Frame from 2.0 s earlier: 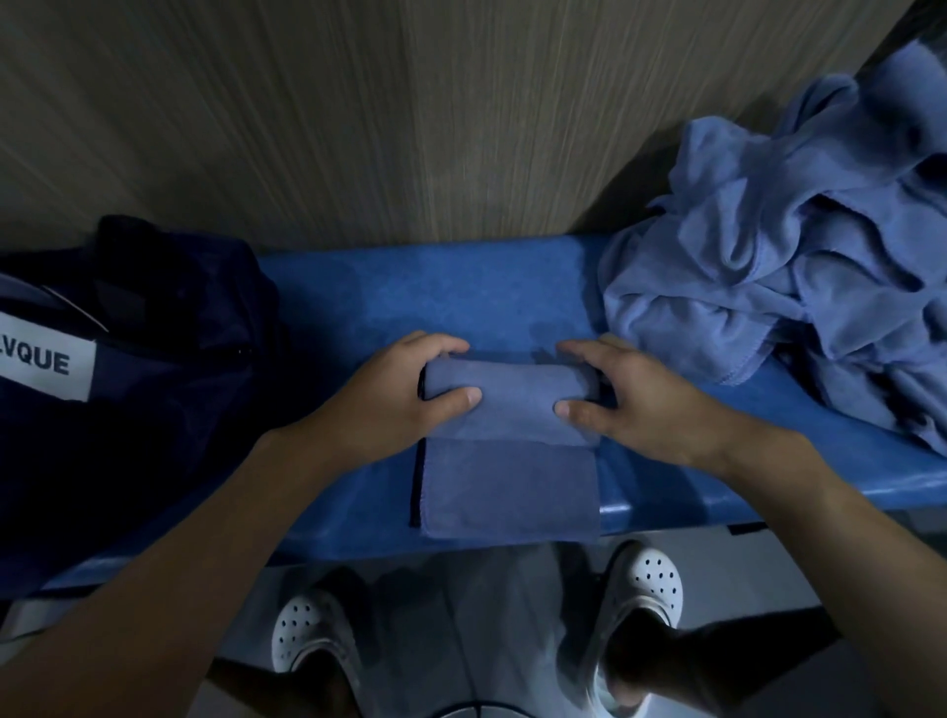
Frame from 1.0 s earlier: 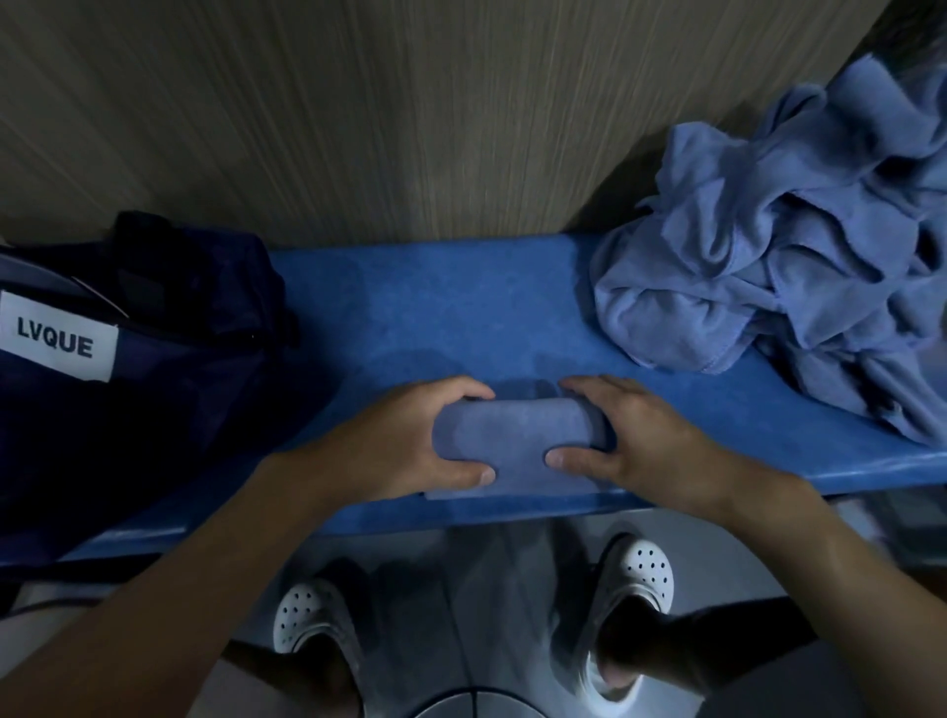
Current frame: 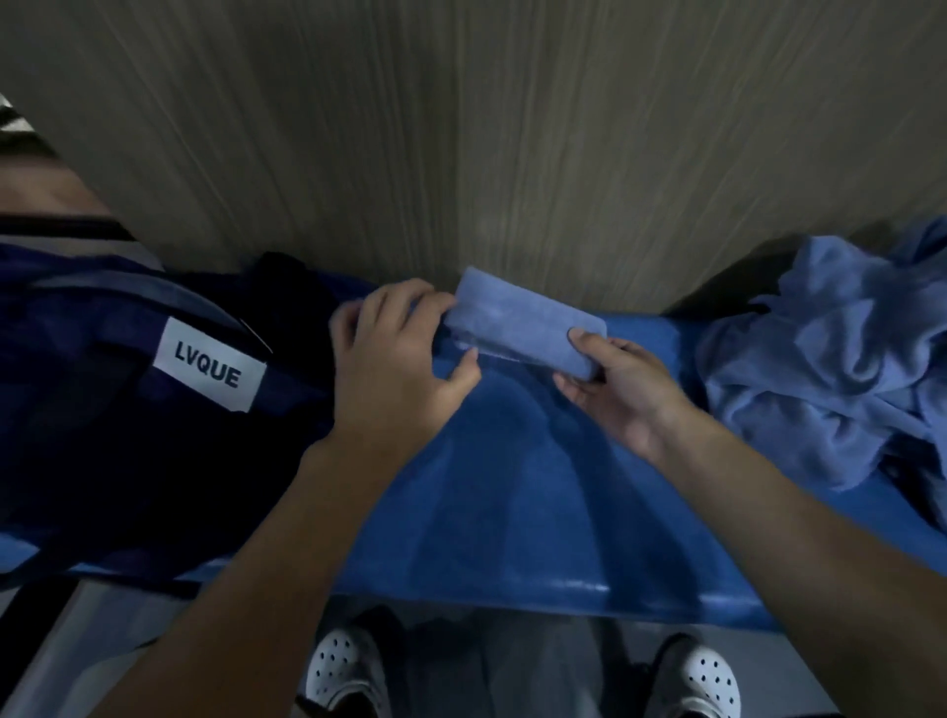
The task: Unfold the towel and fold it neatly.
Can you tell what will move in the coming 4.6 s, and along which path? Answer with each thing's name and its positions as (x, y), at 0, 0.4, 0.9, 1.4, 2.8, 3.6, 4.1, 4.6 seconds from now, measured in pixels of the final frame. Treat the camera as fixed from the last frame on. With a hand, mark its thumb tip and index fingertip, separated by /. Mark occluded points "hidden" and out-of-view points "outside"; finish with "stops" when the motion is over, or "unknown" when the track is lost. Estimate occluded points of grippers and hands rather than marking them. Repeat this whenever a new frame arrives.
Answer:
small blue towel: (524, 323) (472, 313) (445, 300) stops
small blue towel: hidden hidden hidden hidden outside outside (577, 516) (542, 511)
left hand: (471, 350)/(449, 311) (451, 393)/(420, 323) (424, 376)/(396, 313) (426, 336)/(407, 300) outside outside/(941, 55) (481, 437)/(473, 464) (498, 499)/(491, 463)
right hand: (569, 333)/(577, 335) (503, 310)/(522, 313) (481, 289)/(508, 301) (470, 310)/(508, 302) outside outside (595, 524)/(646, 554) (588, 487)/(575, 475)

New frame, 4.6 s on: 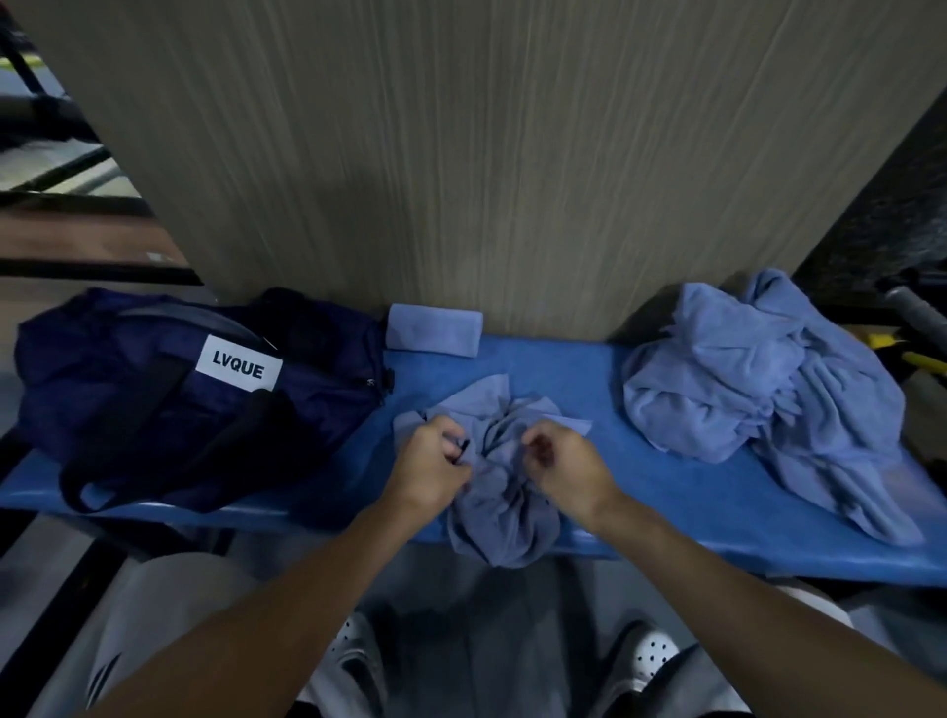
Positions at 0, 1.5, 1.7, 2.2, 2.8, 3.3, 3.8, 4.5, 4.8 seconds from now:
small blue towel: (496, 471) (506, 480) (514, 481) (543, 407) (560, 401) (580, 389) (546, 380) (541, 435) (543, 464)
left hand: (465, 463)/(461, 439) (466, 454)/(475, 455) (484, 427)/(476, 418) (512, 386)/(501, 405) (523, 322)/(530, 315) (552, 372)/(543, 404) (450, 261)/(458, 267) (433, 382)/(452, 351) (452, 447)/(447, 460)
right hand: (528, 454)/(518, 445) (518, 442)/(492, 408) (500, 448)/(486, 415) (557, 357)/(542, 344) (588, 328)/(592, 352) (615, 301)/(606, 321) (672, 311)/(654, 299) (661, 394)/(653, 377) (653, 432)/(642, 413)

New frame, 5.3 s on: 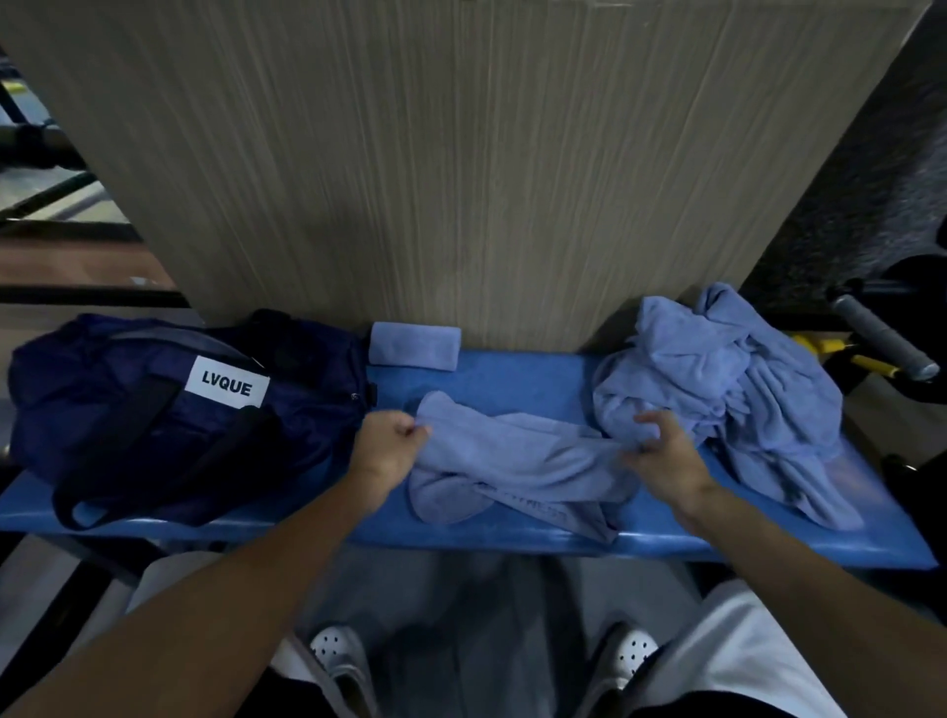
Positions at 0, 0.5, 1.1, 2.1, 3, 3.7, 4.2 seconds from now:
small blue towel: (518, 466) (516, 334) (536, 378) (505, 285) (495, 485) stops
left hand: (421, 433)/(409, 451) (372, 199)/(372, 210) (378, 223)/(386, 226) (368, 192)/(373, 180) (360, 493)/(383, 497) (438, 406)/(446, 397) (435, 418)/(434, 414)
right hand: (629, 456)/(633, 436) (693, 296)/(684, 267) (713, 315)/(699, 292) (675, 204)/(672, 221) (637, 515)/(638, 527) (575, 414)/(564, 400) (572, 412)/(574, 418)

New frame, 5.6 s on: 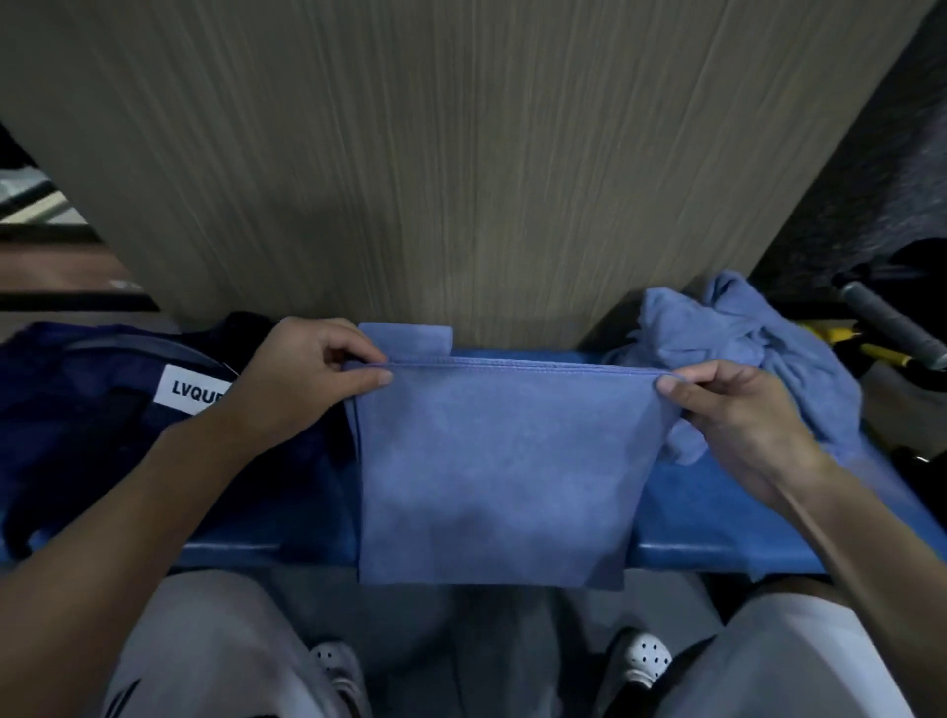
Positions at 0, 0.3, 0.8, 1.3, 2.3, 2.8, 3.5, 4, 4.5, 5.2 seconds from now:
small blue towel: (503, 471) (530, 456) (538, 422) (524, 431) (496, 318) (491, 540) (494, 509) (494, 493) stops
left hand: (388, 380)/(387, 369) (368, 342)/(368, 319) (339, 285)/(339, 277) (309, 276)/(322, 268) (319, 223)/(320, 230) (346, 556)/(334, 553) (369, 453)/(366, 453) (382, 443)/(380, 445) (452, 504)/(459, 460) (474, 502)/(478, 455)
right hand: (657, 377)/(662, 385) (762, 373)/(745, 366) (764, 310)/(788, 316) (785, 302)/(788, 311) (703, 240)/(702, 249) (663, 549)/(668, 568) (618, 451)/(618, 450) (597, 431)/(596, 437) (597, 455)/(612, 438) (504, 488)/(511, 464)

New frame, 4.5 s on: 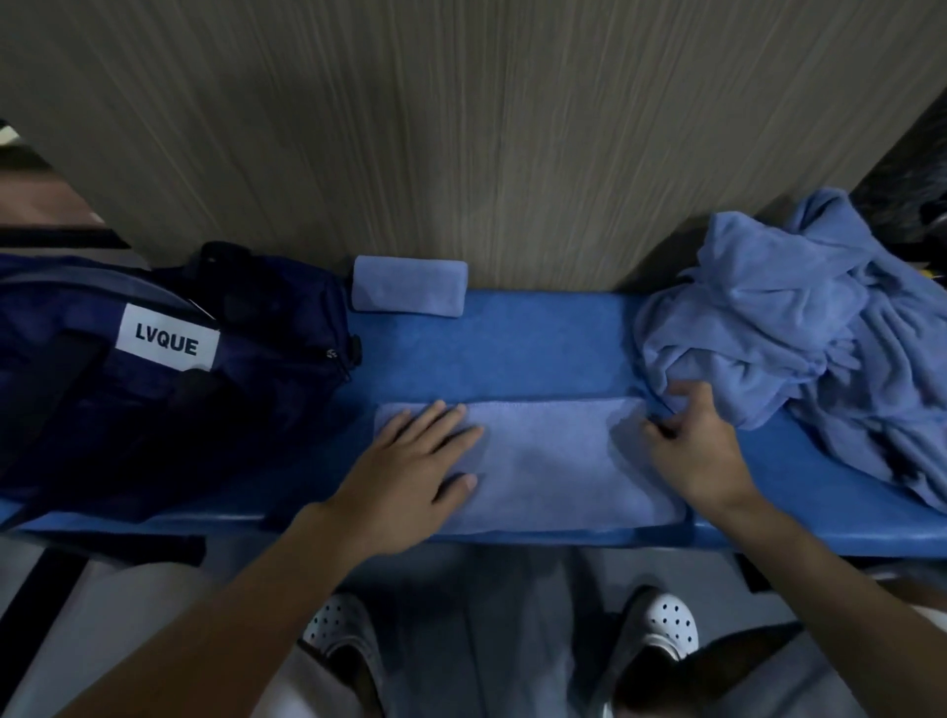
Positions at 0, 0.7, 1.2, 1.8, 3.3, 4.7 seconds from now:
small blue towel: (525, 465) (521, 466) (521, 466) (521, 466) (508, 450) (515, 431)
left hand: (471, 474)/(478, 420) (496, 471)/(500, 414) (498, 484)/(498, 423) (487, 487)/(492, 430) (488, 363)/(459, 362) (482, 341)/(491, 332)
right hand: (644, 417)/(664, 398) (533, 456)/(538, 426) (539, 466)/(540, 421) (584, 435)/(578, 386) (567, 370)/(588, 359) (555, 353)/(558, 346)

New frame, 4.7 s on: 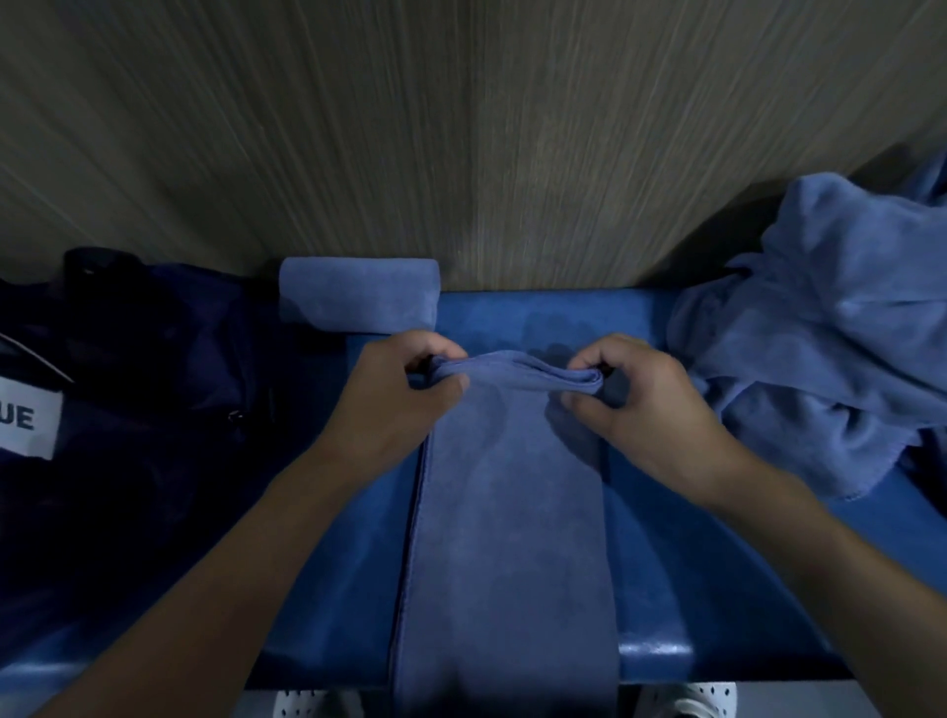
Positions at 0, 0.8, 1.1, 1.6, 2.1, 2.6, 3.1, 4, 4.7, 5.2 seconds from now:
small blue towel: (511, 526) (509, 565) (508, 565) (525, 516) (527, 543) (526, 544) (527, 475) (541, 535) (531, 351) (515, 294)
left hand: (459, 379)/(471, 369) (442, 484)/(459, 483) (471, 470)/(462, 416) (461, 415)/(451, 377) (488, 490)/(485, 447) (482, 500)/(477, 429) (489, 459)/(481, 401) (509, 533)/(503, 479) (486, 356)/(449, 316) (451, 309)/(421, 259)
right hand: (564, 393)/(568, 386) (598, 478)/(572, 477) (568, 478)/(573, 420) (571, 424)/(579, 381) (570, 489)/(580, 440) (576, 500)/(566, 414) (570, 458)/(579, 406) (585, 548)/(588, 489) (579, 326)/(608, 321) (548, 294)/(586, 273)

